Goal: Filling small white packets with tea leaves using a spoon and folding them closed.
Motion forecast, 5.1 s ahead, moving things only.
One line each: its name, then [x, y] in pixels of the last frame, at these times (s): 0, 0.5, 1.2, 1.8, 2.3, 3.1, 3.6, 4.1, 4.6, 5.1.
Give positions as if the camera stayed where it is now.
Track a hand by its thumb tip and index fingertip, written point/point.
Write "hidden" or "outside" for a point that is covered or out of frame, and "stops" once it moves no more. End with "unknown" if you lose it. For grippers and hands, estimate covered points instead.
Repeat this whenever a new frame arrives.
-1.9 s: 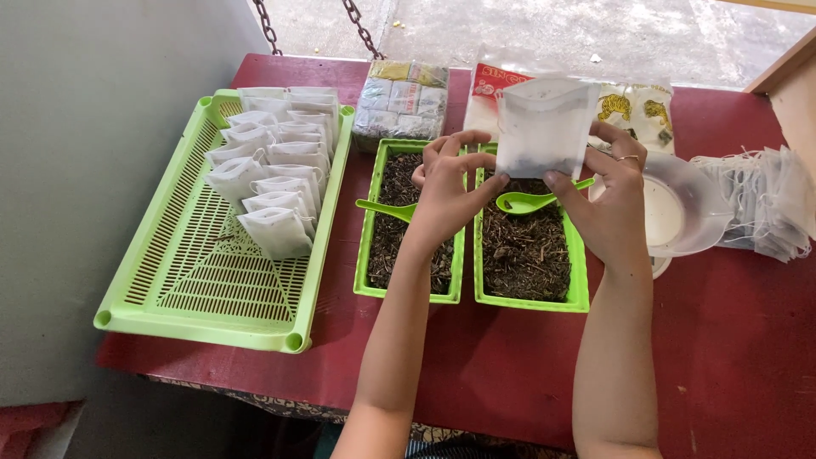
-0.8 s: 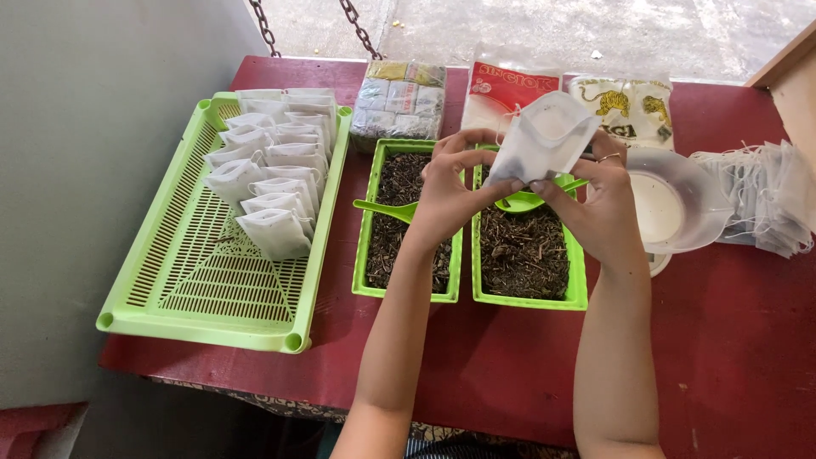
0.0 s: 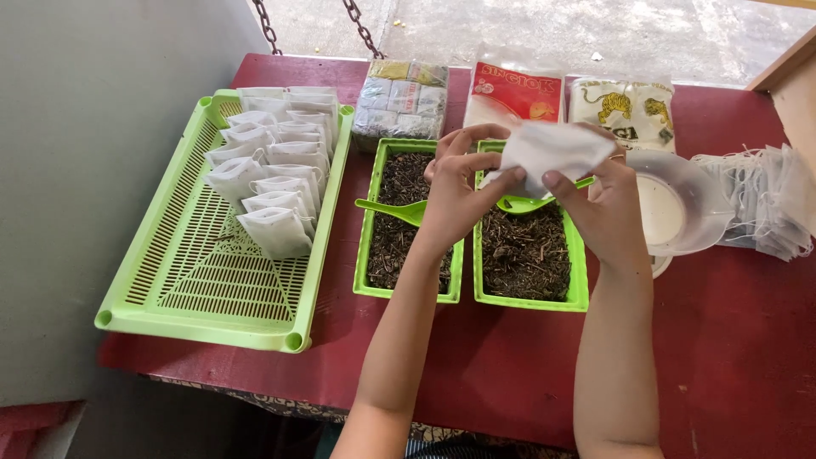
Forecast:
white tea packet with leaves: [551, 157] [542, 159] [545, 155] [533, 157] [531, 150] [534, 141] [541, 140] [543, 141] [537, 148] [530, 166]
left hand: [523, 174]/[520, 162] [530, 175]/[519, 169] [522, 169]/[516, 164] [522, 171]/[511, 187] [524, 176]/[515, 150] [520, 168]/[515, 159] [531, 187]/[526, 166] [529, 175]/[524, 159] [513, 167]/[507, 164] [504, 167]/[493, 173]
right hand: [541, 171]/[541, 151] [527, 183]/[528, 169] [546, 168]/[550, 154] [538, 177]/[540, 164] [546, 172]/[541, 162] [543, 167]/[542, 157] [548, 165]/[550, 164] [546, 170]/[550, 159] [549, 168]/[556, 161] [543, 173]/[549, 160]

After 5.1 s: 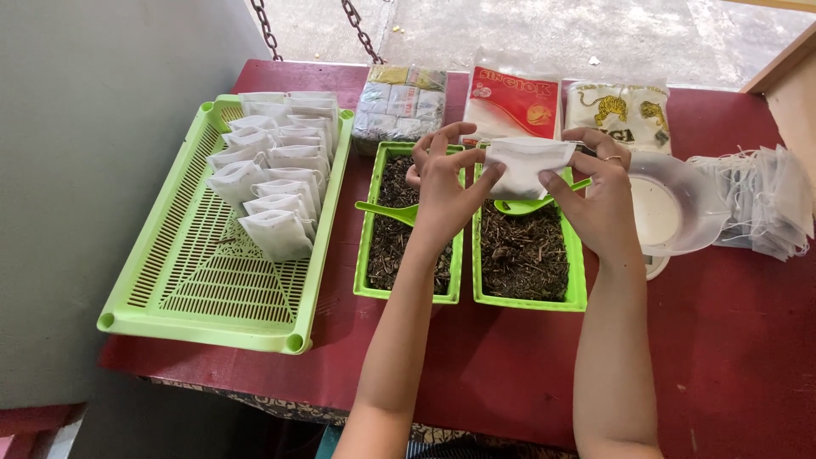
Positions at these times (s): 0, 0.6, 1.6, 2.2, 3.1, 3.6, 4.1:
white tea packet with leaves: [527, 167] [522, 170] [556, 170] [652, 190] [670, 177] [666, 171] [664, 169]
left hand: [501, 168]/[490, 175] [493, 166]/[487, 165] [529, 166]/[522, 166] [628, 175]/[616, 173] [645, 163]/[643, 163] [638, 157]/[633, 146] [630, 160]/[624, 150]
right hand: [539, 174]/[545, 161] [544, 167]/[555, 169] [583, 165]/[591, 164] [684, 191]/[699, 190] [698, 180]/[709, 179] [696, 177]/[706, 170] [704, 194]/[711, 182]

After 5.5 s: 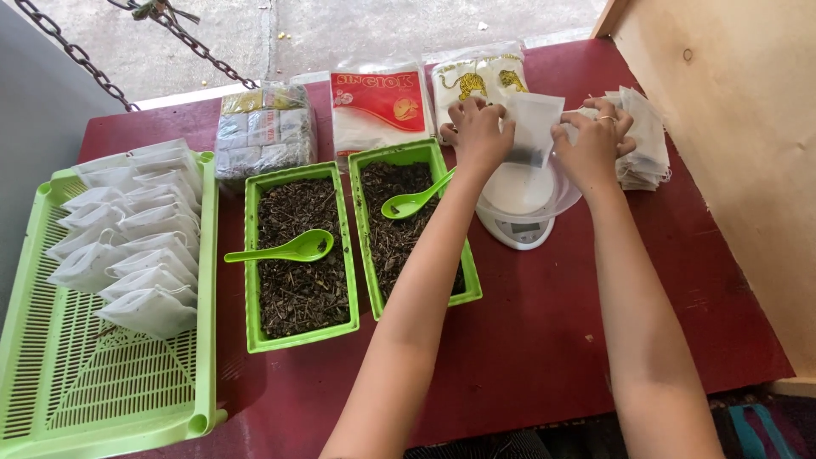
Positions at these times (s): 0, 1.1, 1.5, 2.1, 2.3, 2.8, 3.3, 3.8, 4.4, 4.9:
white tea packet with leaves: [532, 130] [422, 141] [275, 172] [80, 232] [15, 256] [102, 267] [93, 274] stops
left hand: [509, 123]/[503, 118] [393, 140]/[389, 141] [250, 177]/[251, 182] [30, 240]/[31, 242] outside [81, 283]/[79, 283] [75, 267]/[52, 244] [260, 190]/[254, 184] [391, 186]/[386, 188] [502, 159]/[496, 157]
right hand: [556, 131]/[562, 123] [453, 136]/[455, 137] [302, 162]/[309, 160] [128, 201]/[127, 197] [68, 225]/[67, 220] [133, 258]/[134, 255] [138, 242]/[136, 244] [288, 185]/[289, 181] [433, 182]/[431, 179] [552, 152]/[554, 150]

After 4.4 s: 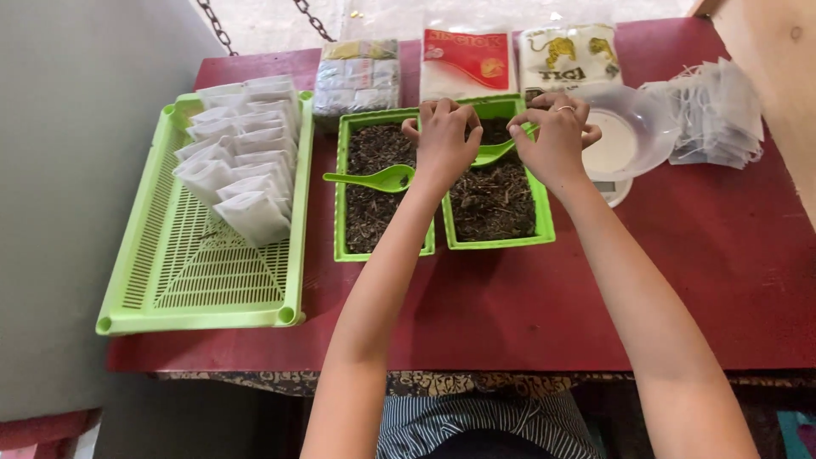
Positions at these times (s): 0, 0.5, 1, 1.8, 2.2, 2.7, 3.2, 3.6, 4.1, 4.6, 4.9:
empty white drawstring tea packet: hidden hidden [732, 98] [736, 98] [727, 75] [541, 63] [414, 103] [447, 82] [458, 106] [457, 126] [464, 128]
left hand: [477, 130]/[472, 132] [588, 116]/[582, 114] [697, 112]/[695, 113] [703, 118]/[696, 110] [729, 72]/[694, 75] [536, 46]/[528, 61] [419, 94]/[425, 111] [439, 90]/[446, 86] [444, 114]/[441, 105] [428, 120]/[428, 119] [445, 125]/[442, 113]
right hand: [516, 132]/[515, 129] [639, 113]/[642, 111] [758, 118]/[750, 110] [750, 116]/[755, 114] [746, 91]/[752, 87] [567, 74]/[568, 70] [438, 114]/[442, 117] [471, 85]/[481, 98] [487, 94]/[496, 90] [482, 116]/[486, 108] [482, 115]/[496, 107]

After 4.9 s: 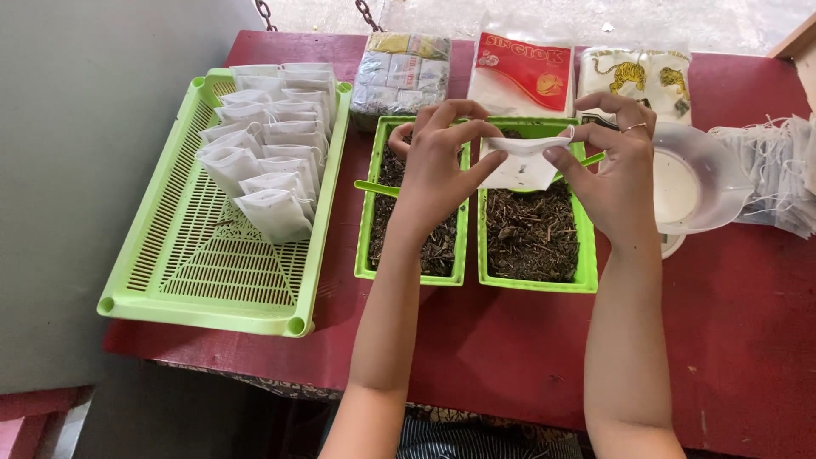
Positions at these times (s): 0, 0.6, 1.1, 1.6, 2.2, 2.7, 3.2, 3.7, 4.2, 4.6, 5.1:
empty white drawstring tea packet: [520, 162] [523, 164] [516, 163] [520, 170] [523, 169] [509, 164] [503, 154] [514, 157] [523, 164] [522, 174] [520, 163]
left hand: [499, 156]/[499, 142] [503, 156]/[506, 136] [499, 140]/[500, 136] [508, 152]/[509, 146] [518, 153]/[509, 145] [499, 147]/[496, 142] [489, 139]/[487, 133] [513, 145]/[506, 136] [512, 152]/[507, 147] [507, 148]/[503, 148] [515, 146]/[512, 139]
right hand: [543, 150]/[559, 142] [523, 146]/[542, 145] [519, 177]/[530, 158] [527, 164]/[530, 144] [522, 161]/[549, 159] [541, 166]/[534, 141] [537, 191]/[533, 143] [536, 156]/[540, 148] [529, 164]/[550, 153] [534, 150]/[546, 147] [533, 145]/[539, 138]

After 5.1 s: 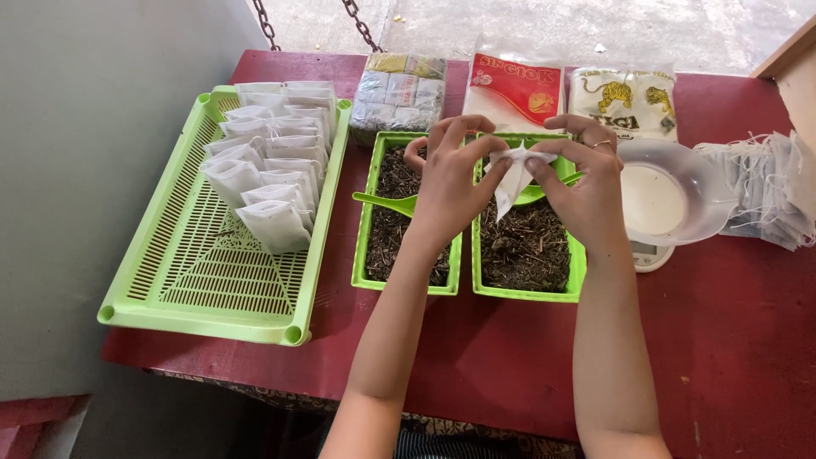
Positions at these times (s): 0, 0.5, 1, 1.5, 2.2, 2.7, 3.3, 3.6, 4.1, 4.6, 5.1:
empty white drawstring tea packet: [513, 177] [515, 151] [520, 145] [516, 152] [527, 167] [511, 177] [513, 184] [508, 194] [503, 172] [495, 162] [495, 161]
left hand: [508, 161]/[504, 154] [500, 150]/[494, 145] [494, 155]/[494, 154] [494, 148]/[492, 137] [510, 191]/[506, 165] [505, 160]/[501, 158] [506, 163]/[503, 159] [502, 155]/[484, 167] [530, 205]/[511, 149] [487, 192]/[488, 149] [486, 194]/[483, 146]
right hand: [525, 160]/[531, 154] [526, 156]/[533, 159] [530, 158]/[537, 154] [535, 156]/[544, 155] [548, 143]/[549, 138] [534, 152]/[537, 146] [524, 161]/[530, 156] [522, 163]/[527, 160] [520, 161]/[526, 154] [539, 160]/[543, 133] [580, 172]/[590, 164]

